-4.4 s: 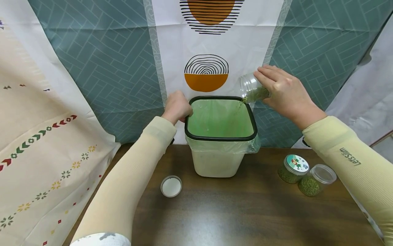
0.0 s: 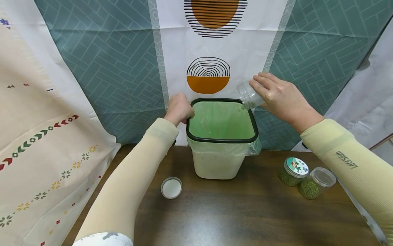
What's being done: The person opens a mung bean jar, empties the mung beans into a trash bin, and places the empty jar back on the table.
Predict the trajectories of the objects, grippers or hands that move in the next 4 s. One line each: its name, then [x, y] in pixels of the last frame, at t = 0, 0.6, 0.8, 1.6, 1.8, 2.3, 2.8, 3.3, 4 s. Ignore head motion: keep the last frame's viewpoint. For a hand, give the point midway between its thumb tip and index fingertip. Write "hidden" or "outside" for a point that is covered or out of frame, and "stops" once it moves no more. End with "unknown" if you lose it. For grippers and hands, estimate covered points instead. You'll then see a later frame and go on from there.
wide clear plastic jar: [252, 94] [252, 94] [252, 94] [248, 97] [248, 98] [249, 99] [265, 97] [279, 110] [270, 133]
right hand: [254, 91] [256, 91] [256, 90] [249, 91] [249, 92] [252, 99] [265, 96] [278, 111] [269, 135]

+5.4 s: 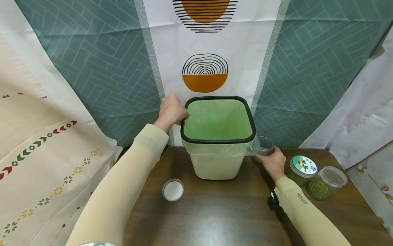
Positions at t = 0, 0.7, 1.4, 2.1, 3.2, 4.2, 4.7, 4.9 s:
left hand: [182, 115] [181, 115] [185, 113] [180, 115] [213, 186] [215, 194] stops
right hand: [263, 150] [259, 153] [268, 151] [272, 148] [272, 153] [326, 162] [336, 174] [332, 176]

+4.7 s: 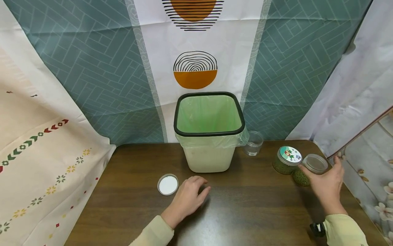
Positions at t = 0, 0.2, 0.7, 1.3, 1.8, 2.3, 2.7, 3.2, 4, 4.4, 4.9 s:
tall clear mung bean jar: [308, 171] [308, 171] [308, 172] [277, 168] [232, 176] [228, 180] [221, 177] [223, 179] [226, 181] stops
clear plastic jar lid: [315, 163] [315, 163] [313, 165] [275, 160] [227, 173] [221, 178] [210, 171] [208, 172] [213, 174] [215, 176] [213, 174]
left hand: [207, 186] [206, 186] [205, 185] [206, 177] [222, 170] [225, 177] [213, 170] [213, 170] [217, 173] [219, 174] [216, 170]
right hand: [318, 162] [315, 164] [306, 169] [270, 164] [228, 176] [224, 180] [227, 180] [224, 180] [227, 184] stops

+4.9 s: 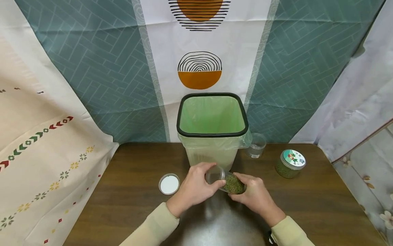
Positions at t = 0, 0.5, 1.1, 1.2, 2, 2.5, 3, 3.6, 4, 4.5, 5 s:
left hand: [219, 172] [216, 170] [216, 173] [217, 173] [215, 171] [215, 174] [212, 174] stops

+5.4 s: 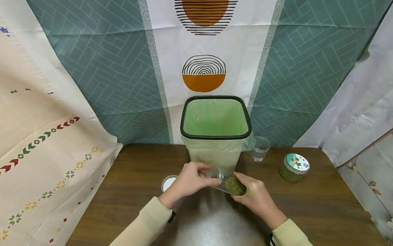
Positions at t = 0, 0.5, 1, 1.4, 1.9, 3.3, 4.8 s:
tall clear mung bean jar: [232, 183] [232, 183] [235, 177] [239, 172] [240, 173] [239, 177] [277, 146]
clear plastic jar lid: [213, 176] [212, 175] [204, 171] [198, 173] [198, 182] [197, 187] [197, 188]
left hand: [214, 175] [215, 172] [208, 173] [199, 172] [197, 181] [195, 193] [170, 124]
right hand: [231, 184] [231, 184] [237, 180] [240, 177] [240, 178] [239, 181] [274, 156]

